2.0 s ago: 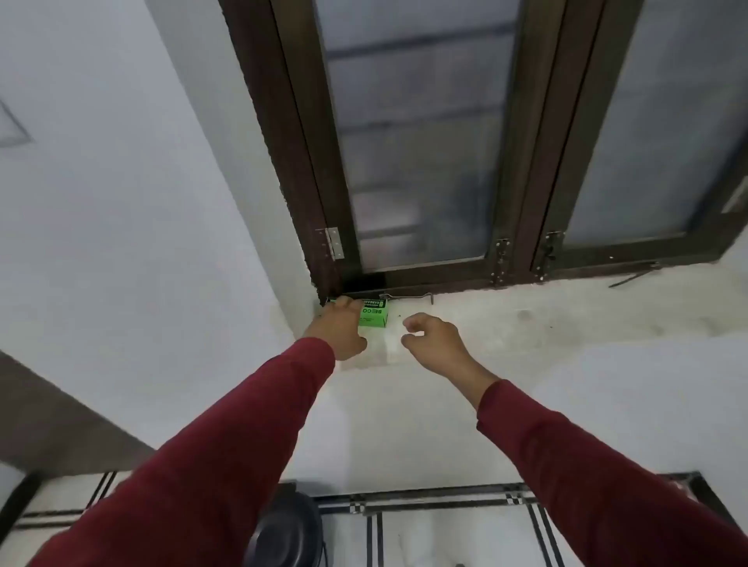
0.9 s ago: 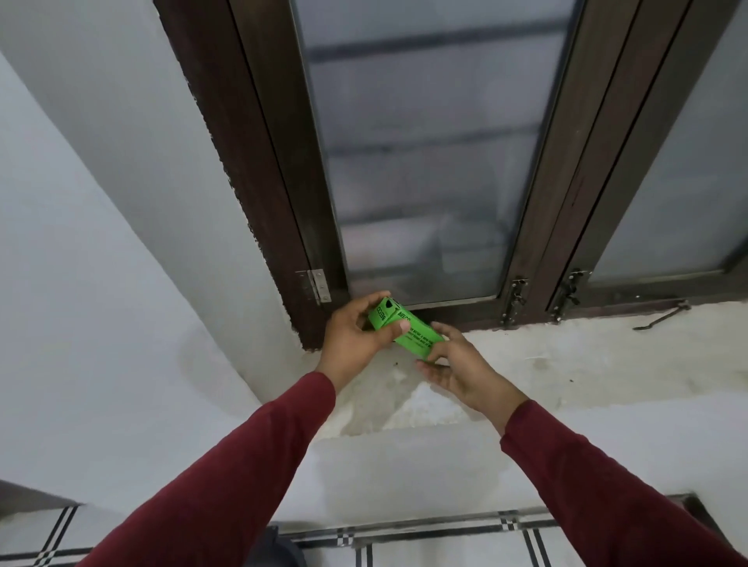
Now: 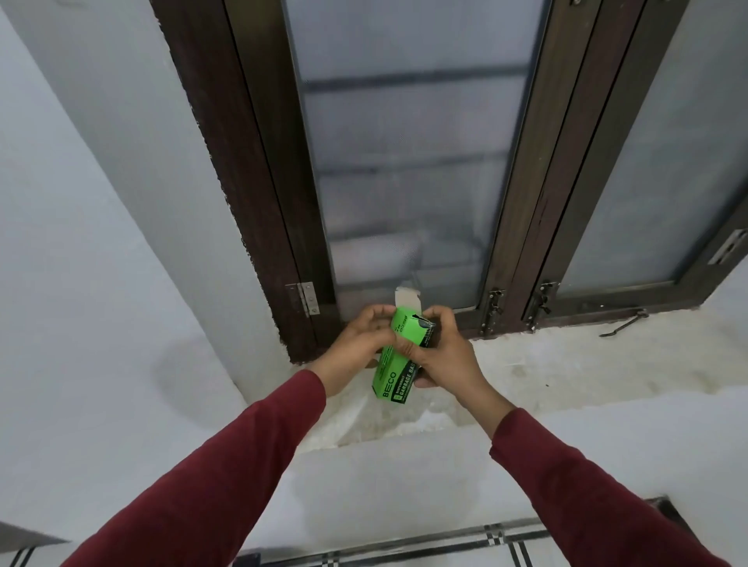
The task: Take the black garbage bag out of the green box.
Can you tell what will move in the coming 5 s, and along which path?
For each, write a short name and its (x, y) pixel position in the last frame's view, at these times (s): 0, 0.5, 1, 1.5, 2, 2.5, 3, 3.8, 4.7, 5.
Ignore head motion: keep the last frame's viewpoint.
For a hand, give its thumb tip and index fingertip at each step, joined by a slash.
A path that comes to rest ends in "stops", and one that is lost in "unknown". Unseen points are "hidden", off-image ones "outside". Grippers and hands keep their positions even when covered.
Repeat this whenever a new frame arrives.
green garbage bag box: (402, 354) (384, 351) (382, 354) (388, 334) (411, 316) (387, 362) (346, 368) stops
roll of black garbage bags: hidden hidden hidden hidden (449, 353) (445, 357) (412, 372) (401, 376) (412, 373) (411, 373)
left hand: (403, 336)/(400, 314) (396, 374)/(395, 323) (392, 376)/(392, 326) (385, 355)/(397, 314) (384, 317)/(422, 288) (387, 367)/(383, 333) (406, 350)/(417, 353) (400, 365)/(420, 362) (415, 353)/(433, 359) (424, 366)/(431, 359)
right hand: (392, 337)/(419, 319) (416, 329)/(409, 330) (410, 332)/(400, 328) (427, 362)/(418, 347) (445, 345)/(441, 345) (451, 362)/(442, 359) (417, 371)/(418, 374) (452, 370)/(463, 359) (481, 371)/(457, 333) (474, 367)/(454, 361)

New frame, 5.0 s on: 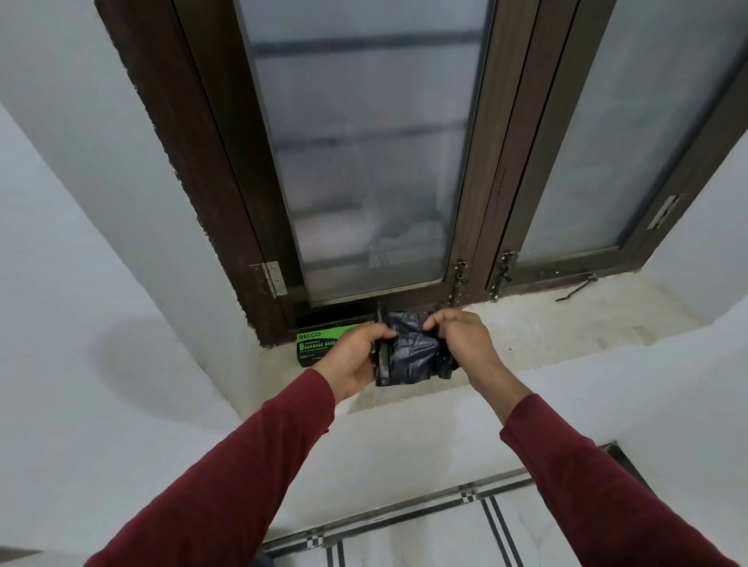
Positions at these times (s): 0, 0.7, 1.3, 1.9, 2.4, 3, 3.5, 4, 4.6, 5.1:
black garbage bag: (421, 348) (426, 348) (423, 354) (426, 349) (427, 347) (425, 351) (432, 351) (434, 361) (434, 366) (443, 357)
left hand: (395, 338)/(401, 331) (385, 322)/(401, 331) (398, 330)/(407, 332) (388, 324)/(402, 327) (376, 328)/(391, 326) (377, 332)/(392, 326) (382, 331)/(393, 328) (397, 336)/(399, 328) (404, 338)/(406, 332) (403, 330)/(407, 320)
right hand: (442, 335)/(423, 330) (446, 341)/(424, 315) (419, 330)/(424, 320) (431, 328)/(430, 329) (440, 333)/(433, 321) (420, 326)/(441, 324) (449, 336)/(436, 325) (412, 335)/(437, 327) (417, 336)/(424, 336) (439, 329)/(443, 329)

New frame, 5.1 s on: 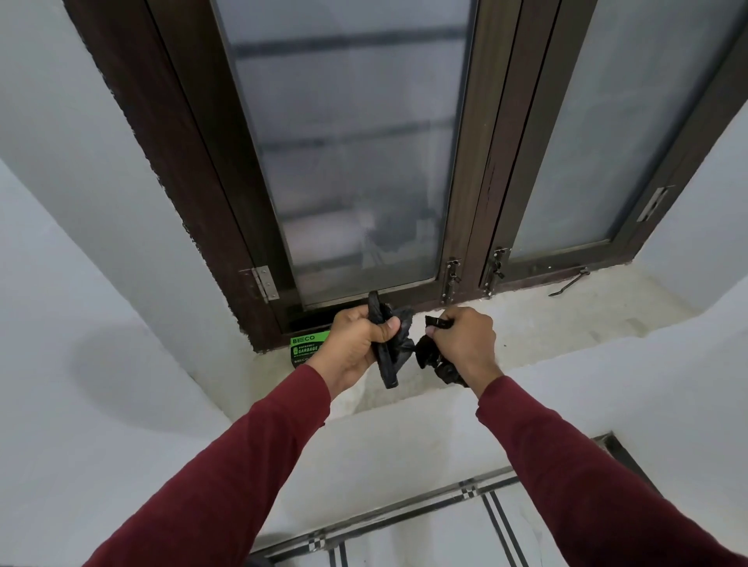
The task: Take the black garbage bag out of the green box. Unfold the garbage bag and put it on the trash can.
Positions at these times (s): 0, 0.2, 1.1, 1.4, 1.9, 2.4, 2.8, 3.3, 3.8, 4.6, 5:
green garbage bag box: (310, 346) (310, 346) (310, 346) (310, 346) (310, 346) (310, 346) (310, 346) (334, 347) (333, 332) (320, 341) (321, 341)
roll of black garbage bags: (385, 341) (376, 331) (388, 319) (389, 309) (400, 310) (402, 306) (391, 299) (390, 331) (373, 305) (329, 308) hidden
black garbage bag: (438, 355) (455, 348) (462, 339) (434, 378) stops
left hand: (397, 331)/(401, 321) (389, 315)/(394, 307) (386, 300)/(380, 300) (385, 290)/(375, 289) (385, 304)/(379, 303) (380, 294)/(376, 295) (380, 285)/(375, 285) (351, 355)/(362, 332) (349, 314)/(348, 306) (335, 334)/(311, 296) (326, 318)/(325, 314)
right hand: (433, 328)/(437, 328) (459, 319)/(462, 319) (432, 300)/(430, 287) (403, 297)/(392, 295) (415, 327)/(412, 310) (425, 311)/(420, 301) (388, 321)/(387, 295) (402, 327)/(399, 326) (389, 298)/(384, 292) (331, 289)/(317, 278) (342, 294)/(340, 291)

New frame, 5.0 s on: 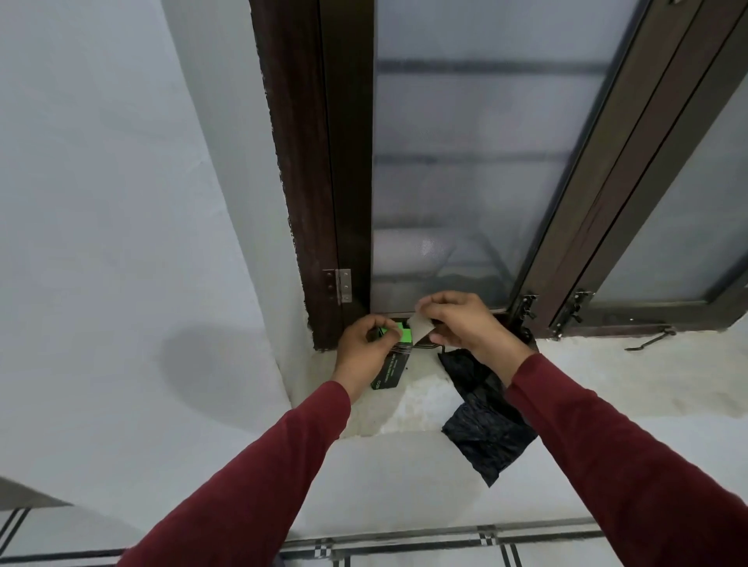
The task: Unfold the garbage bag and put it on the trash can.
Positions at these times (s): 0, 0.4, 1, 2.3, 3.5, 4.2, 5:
green garbage bag box: (394, 354) (397, 356) (397, 356) (349, 369) stops
black garbage bag: (489, 417) (489, 417) (489, 417) (490, 409) (518, 374) (425, 564) outside
left hand: (398, 331)/(397, 328) (404, 355)/(397, 326) (405, 355)/(393, 321) (418, 364)/(422, 352) (515, 383)/(505, 371) outside/(416, 550) outside
right hand: (419, 310)/(416, 307) (390, 326)/(402, 321) (395, 328)/(397, 320) (470, 361)/(458, 347) (540, 326)/(519, 330) outside unknown

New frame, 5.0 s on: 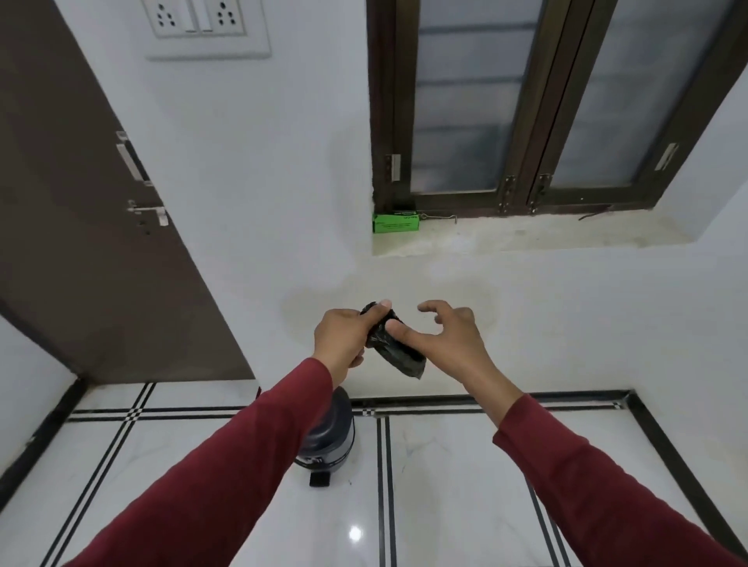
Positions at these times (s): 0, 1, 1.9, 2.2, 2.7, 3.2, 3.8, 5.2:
black garbage bag: (395, 343) (227, 429) (237, 387) (241, 381) (260, 390) (257, 397) (238, 434) (234, 459)
left hand: (391, 298)/(367, 328) (239, 374)/(248, 377) (230, 380)/(241, 353) (226, 382)/(211, 363) (196, 397)/(229, 347) (207, 410)/(210, 362) (195, 410)/(187, 345) (165, 455)/(191, 379)
right hand: (390, 321)/(410, 310) (290, 370)/(305, 351) (302, 374)/(318, 373) (336, 386)/(358, 370) (357, 370)/(387, 348) (343, 370)/(374, 335) (331, 385)/(334, 369) (344, 472)/(348, 456)

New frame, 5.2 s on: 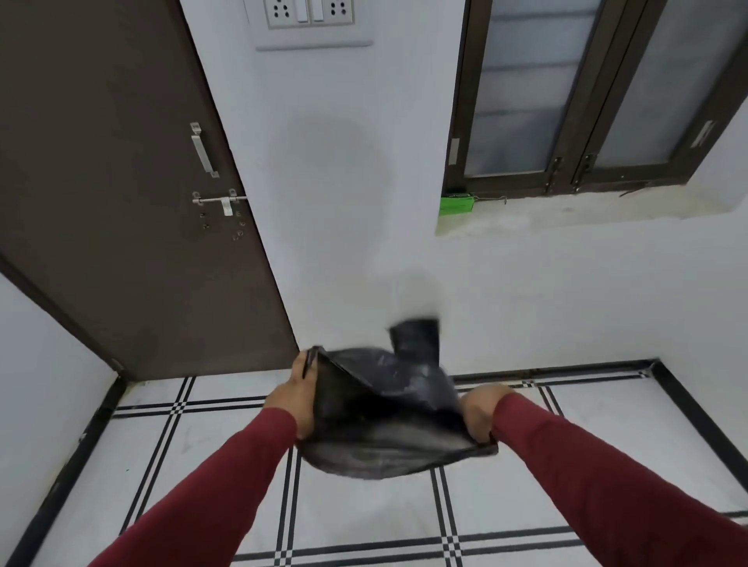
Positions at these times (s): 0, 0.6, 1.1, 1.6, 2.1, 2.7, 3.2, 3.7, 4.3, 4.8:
black garbage bag: (389, 409) (384, 431) (380, 372) (377, 352) (353, 357) (338, 330) (337, 333) (346, 341) (360, 369) (369, 405)
left hand: (304, 416)/(315, 348) (290, 408)/(301, 347) (305, 381)/(296, 320) (324, 366)/(296, 308) (282, 382)/(295, 331) (272, 351)/(270, 295) (272, 357)/(275, 303) (288, 374)/(288, 319) (319, 394)/(311, 356) (329, 411)/(337, 377)
right hand: (475, 420)/(468, 409) (461, 401)/(467, 397) (470, 377)/(463, 363) (444, 351)/(435, 319) (413, 372)/(412, 368) (379, 343)/(410, 309) (380, 347)/(392, 318) (385, 357)/(403, 332) (386, 383)/(406, 358) (412, 410)/(409, 391)

